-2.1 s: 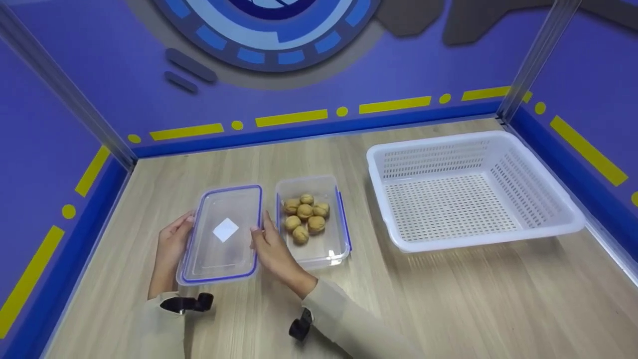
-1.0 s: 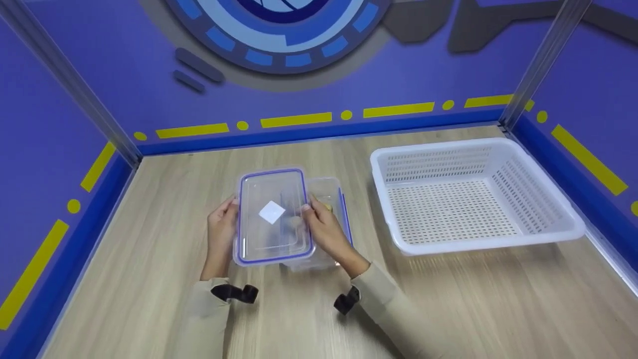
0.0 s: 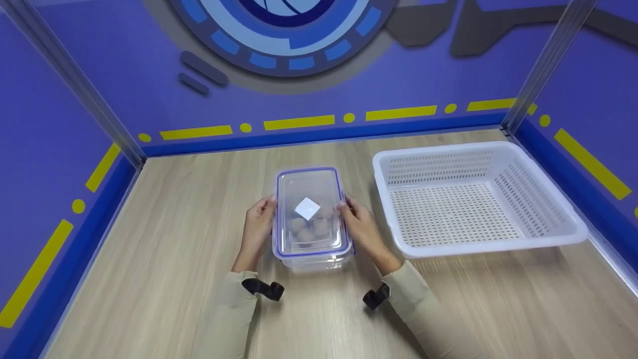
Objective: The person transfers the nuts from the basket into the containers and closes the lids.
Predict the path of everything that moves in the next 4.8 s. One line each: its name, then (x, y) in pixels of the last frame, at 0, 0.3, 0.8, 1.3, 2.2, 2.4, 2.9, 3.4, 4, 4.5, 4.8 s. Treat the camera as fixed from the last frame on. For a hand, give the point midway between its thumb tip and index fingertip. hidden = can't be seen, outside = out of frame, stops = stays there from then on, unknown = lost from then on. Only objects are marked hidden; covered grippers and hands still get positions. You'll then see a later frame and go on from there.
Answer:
clear plastic lid with blue rim: (310, 211) (314, 207) (313, 200) (312, 191) (309, 186) (307, 194) (309, 200) (310, 203) (312, 208) (314, 213) (314, 216)

